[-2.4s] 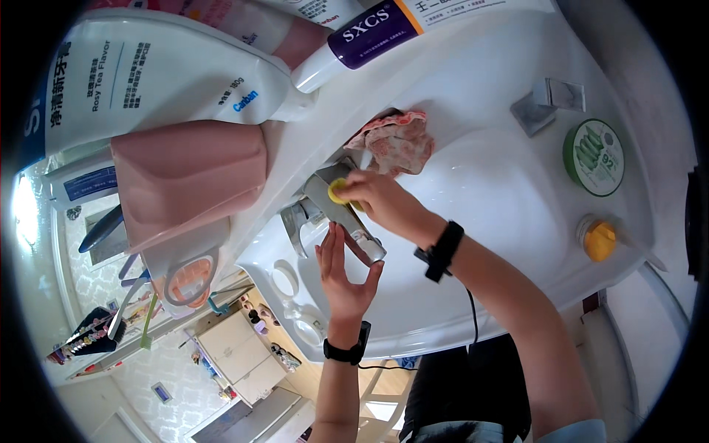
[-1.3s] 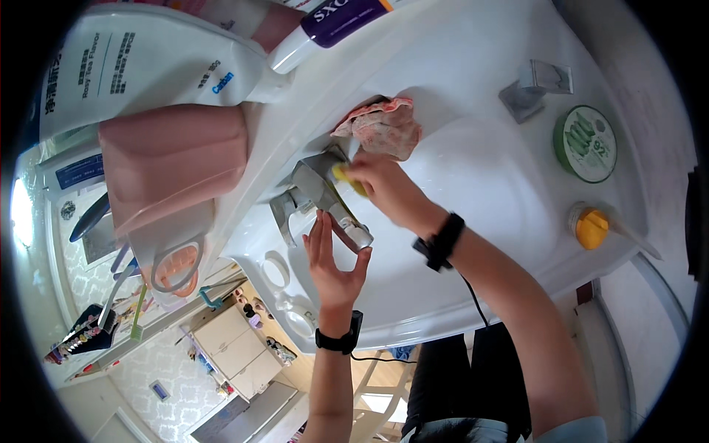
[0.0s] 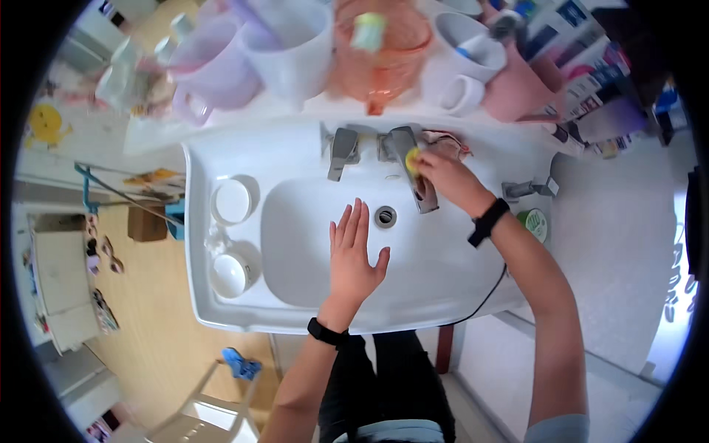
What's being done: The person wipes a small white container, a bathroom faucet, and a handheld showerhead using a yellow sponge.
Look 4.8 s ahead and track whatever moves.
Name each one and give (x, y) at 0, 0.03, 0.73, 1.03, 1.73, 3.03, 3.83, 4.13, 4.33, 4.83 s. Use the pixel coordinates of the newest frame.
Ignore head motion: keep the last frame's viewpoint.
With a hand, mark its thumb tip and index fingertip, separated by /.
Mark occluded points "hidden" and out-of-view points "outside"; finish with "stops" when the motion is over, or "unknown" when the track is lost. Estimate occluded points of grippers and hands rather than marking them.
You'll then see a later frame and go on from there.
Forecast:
yellow sponge: (412, 161) (413, 150) (437, 196) (430, 180) (430, 188) (443, 190) (418, 222) (409, 217) (420, 238) (546, 182)
left hand: (381, 249)/(363, 203) (383, 251)/(365, 205) (375, 265)/(363, 222) (373, 264)/(363, 223) (360, 272)/(343, 235) (366, 277)/(347, 243) (367, 294)/(365, 260) (348, 293)/(351, 260) (325, 293)/(331, 259) (508, 213)/(525, 188)
right hand: (419, 168)/(413, 165) (418, 160)/(414, 157) (446, 214)/(431, 199) (441, 193)/(429, 179) (446, 207)/(437, 199) (460, 211)/(439, 198) (429, 227)/(435, 212) (410, 221)/(415, 208) (431, 242)/(435, 229) (545, 204)/(548, 185)

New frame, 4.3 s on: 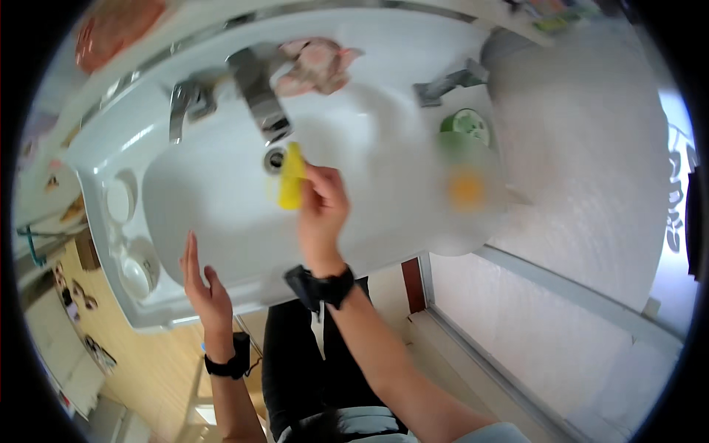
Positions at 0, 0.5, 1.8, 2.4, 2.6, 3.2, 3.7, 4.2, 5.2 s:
yellow sponge: (291, 177) (470, 71) (534, 133) (381, 151) (349, 174) (356, 167) (370, 173) (365, 159) (367, 136)
chrome handheld showerhead: (459, 80) (459, 80) (365, 120) (267, 179) (271, 181) (289, 167) (295, 162) (280, 156) (316, 145)
left hand: (210, 270)/(199, 231) (413, 115)/(431, 77) (427, 138)/(411, 89) (332, 179)/(299, 148) (332, 187)/(309, 163) (343, 187)/(336, 171) (341, 184)/(338, 171) (335, 177)/(333, 159) (363, 148)/(345, 119)
right hand: (311, 179)/(307, 160) (476, 100)/(473, 74) (544, 151)/(548, 122) (406, 176)/(386, 150) (375, 199)/(360, 175) (384, 183)/(364, 168) (381, 179)/(366, 168) (389, 163)/(371, 153) (394, 153)/(370, 132)

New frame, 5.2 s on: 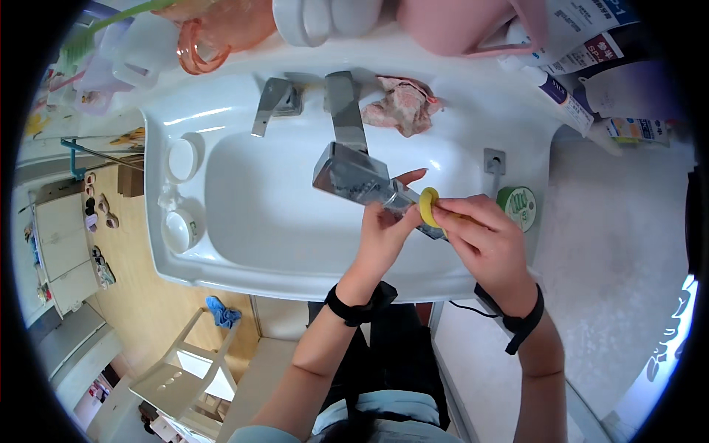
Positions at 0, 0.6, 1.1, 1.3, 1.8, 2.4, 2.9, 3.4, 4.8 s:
yellow sponge: (429, 207) (472, 200) (404, 207) (407, 204) (418, 229) (429, 228) (433, 231) (455, 213) (457, 214)
chrome handheld showerhead: (383, 190) (381, 203) (379, 214) (377, 220) (382, 228) (388, 223) (375, 224) (364, 229) (403, 215)
left hand: (422, 209)/(414, 174) (419, 229)/(418, 194) (422, 223)/(415, 198) (415, 229)/(414, 209) (424, 246)/(415, 219) (423, 246)/(414, 217) (413, 245)/(402, 213) (407, 245)/(389, 211) (438, 237)/(426, 196)
right hand: (445, 227)/(433, 208) (485, 216)/(475, 194) (421, 248)/(411, 217) (416, 246)/(408, 219) (420, 244)/(425, 232) (436, 245)/(436, 233) (437, 246)/(436, 237) (464, 238)/(465, 224) (447, 236)/(462, 220)

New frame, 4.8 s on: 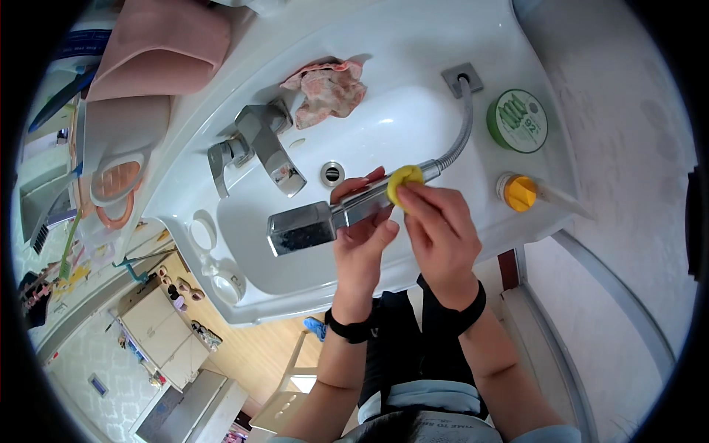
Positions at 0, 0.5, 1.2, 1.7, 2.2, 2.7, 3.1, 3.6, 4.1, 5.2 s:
yellow sponge: (403, 182) (403, 183) (413, 172) (421, 165) (411, 171) (337, 192) (316, 170) (315, 178) (353, 168) (553, 162)
chrome handheld showerhead: (340, 215) (347, 221) (338, 214) (344, 195) (347, 194) (347, 173) (350, 139) (372, 129) (404, 166) (398, 128)
left hand: (393, 218)/(363, 179) (391, 210)/(366, 188) (385, 206)/(357, 186) (342, 193)/(362, 171) (343, 190)/(363, 172) (394, 183)/(388, 174) (411, 169)/(396, 153) (423, 164)/(410, 151) (430, 183)/(408, 159) (448, 139)/(435, 114)
right hand: (409, 210)/(405, 189) (407, 220)/(401, 198) (414, 201)/(409, 184) (414, 195)/(411, 174) (407, 204)/(397, 184) (374, 221)/(345, 200) (348, 186)/(323, 180) (351, 195)/(322, 185) (387, 180)/(358, 172) (563, 171)/(561, 152)

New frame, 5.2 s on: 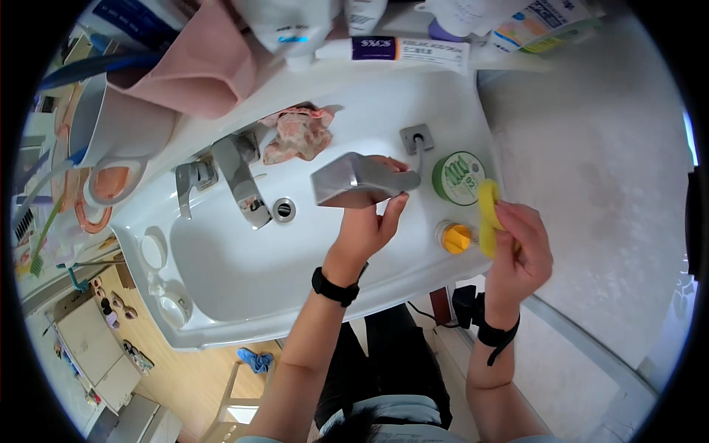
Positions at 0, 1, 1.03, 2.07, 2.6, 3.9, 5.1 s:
yellow sponge: (489, 217) (528, 162) (517, 165) (473, 223) (475, 271) (455, 234) (392, 195)
chrome handheld showerhead: (366, 181) (497, 173) (497, 172) (462, 223) (440, 225) (439, 237) (355, 264)
left hand: (405, 194)/(398, 173) (482, 184)/(484, 166) (485, 184)/(486, 166) (450, 210)/(463, 203) (433, 214)/(443, 204) (431, 232)/(445, 224) (377, 260)/(362, 241)
right hand: (495, 224)/(496, 210) (517, 202)/(516, 173) (509, 204)/(508, 176) (498, 253)/(490, 250) (491, 283)/(484, 281) (467, 260)/(462, 248) (397, 205)/(392, 196)

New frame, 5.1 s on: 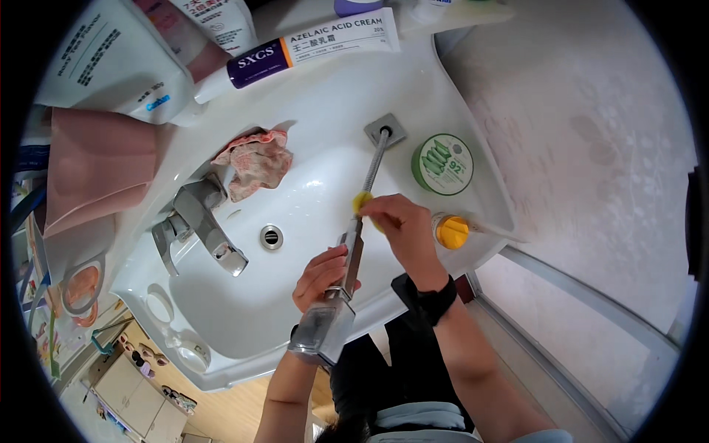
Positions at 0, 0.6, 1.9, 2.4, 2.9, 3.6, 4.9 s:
yellow sponge: (364, 206) (388, 230) (394, 118) hidden hidden (398, 133) (370, 134)
chrome handheld showerhead: (339, 293) (325, 239) (322, 261) (326, 261) (329, 256) (308, 230) (313, 148)
left hand: (364, 282)/(340, 268) (356, 222)/(327, 205) (347, 247)/(325, 231) (351, 247)/(330, 231) (354, 243)/(333, 226) (337, 217)/(313, 199) (341, 141)/(315, 125)
right hand: (373, 215)/(365, 207) (399, 230)/(396, 221) (393, 120)/(391, 122) (381, 122)/(378, 124) (397, 120)/(398, 122) (406, 122)/(409, 115) (370, 134)/(377, 129)

